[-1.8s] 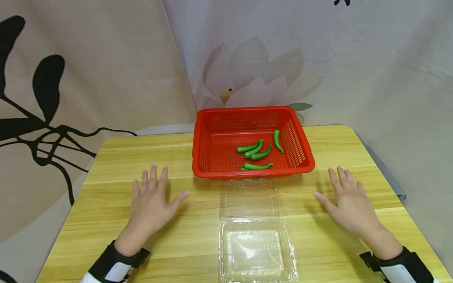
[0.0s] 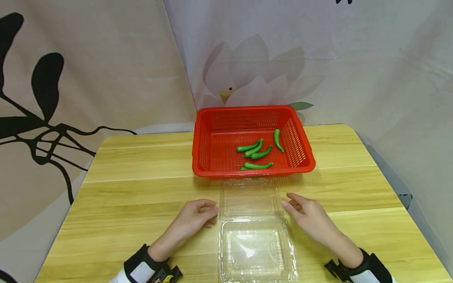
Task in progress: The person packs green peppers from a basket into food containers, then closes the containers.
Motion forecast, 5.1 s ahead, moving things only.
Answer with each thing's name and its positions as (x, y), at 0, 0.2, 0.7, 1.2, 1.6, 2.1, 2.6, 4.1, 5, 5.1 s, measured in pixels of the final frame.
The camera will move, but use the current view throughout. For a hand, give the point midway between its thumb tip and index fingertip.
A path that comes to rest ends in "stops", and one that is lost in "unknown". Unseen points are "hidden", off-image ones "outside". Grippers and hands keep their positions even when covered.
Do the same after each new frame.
clear plastic clamshell container: (254, 228) (254, 228) (254, 228) (254, 232) (254, 233) (252, 234) (252, 236) (242, 217) (235, 215) (234, 215)
left hand: (215, 207) (218, 210) (223, 214) (222, 222) (220, 225) (219, 228) (219, 229) (217, 217) (209, 215) (208, 215)
right hand: (281, 198) (279, 200) (275, 206) (275, 209) (275, 212) (276, 215) (276, 219) (264, 197) (278, 179) (281, 173)

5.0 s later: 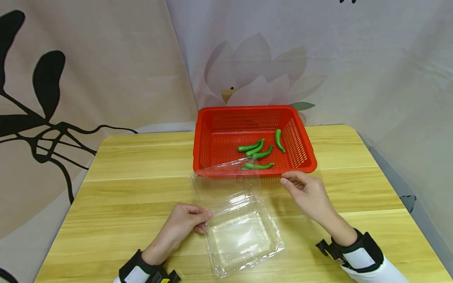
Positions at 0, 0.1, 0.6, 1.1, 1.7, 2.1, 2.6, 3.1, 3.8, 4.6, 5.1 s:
green pepper: (260, 167) (260, 167) (260, 167) (260, 167) (260, 167) (260, 167) (248, 165) (249, 165) (253, 163) (261, 149) (265, 145)
right hand: (279, 179) (282, 174) (279, 151) (265, 142) (254, 151) (251, 164) (252, 166) (255, 167) (253, 166) (256, 152) (260, 148)

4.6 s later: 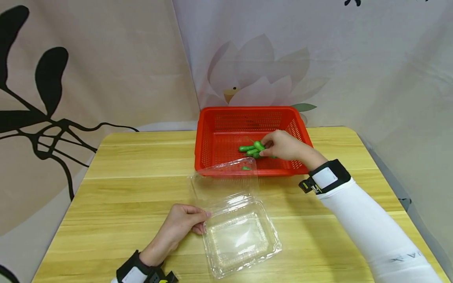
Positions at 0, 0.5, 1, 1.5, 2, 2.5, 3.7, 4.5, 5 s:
green pepper: (265, 151) (269, 147) (272, 147) (272, 152) (263, 178) (247, 205) (238, 233) stops
right hand: (257, 153) (262, 149) (265, 150) (265, 156) (255, 184) (240, 210) (236, 236) stops

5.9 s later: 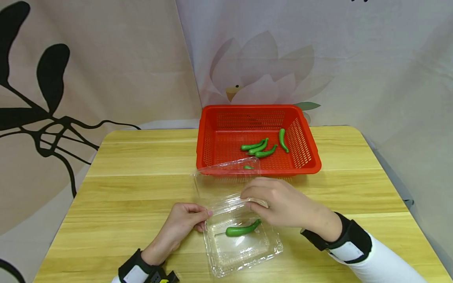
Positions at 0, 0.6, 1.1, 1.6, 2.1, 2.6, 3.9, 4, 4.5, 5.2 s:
green pepper: (249, 167) (249, 167) (249, 167) (249, 167) (249, 167) (248, 167) (256, 144) (256, 141) (260, 132) (261, 152)
right hand: (241, 203) (252, 153) (252, 150) (250, 164) (251, 166) (251, 166) (254, 148) (255, 145) (257, 137) (258, 157)

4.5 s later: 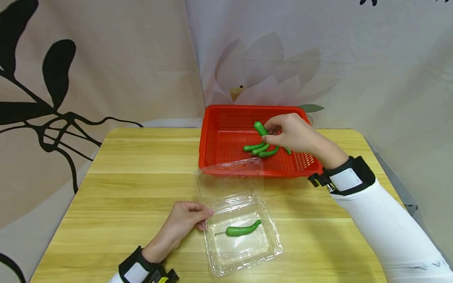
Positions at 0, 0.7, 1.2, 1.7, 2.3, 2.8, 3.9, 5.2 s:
green pepper: (264, 133) (266, 153) (256, 187) (243, 216) (238, 236) (238, 239) (238, 239) (246, 238)
right hand: (261, 137) (261, 158) (250, 191) (239, 222) (242, 239) (241, 241) (241, 240) (260, 148)

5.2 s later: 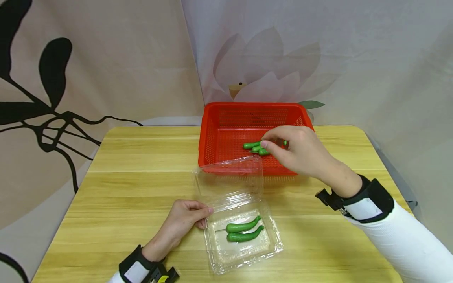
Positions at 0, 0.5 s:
right hand: (259, 145) (266, 116)

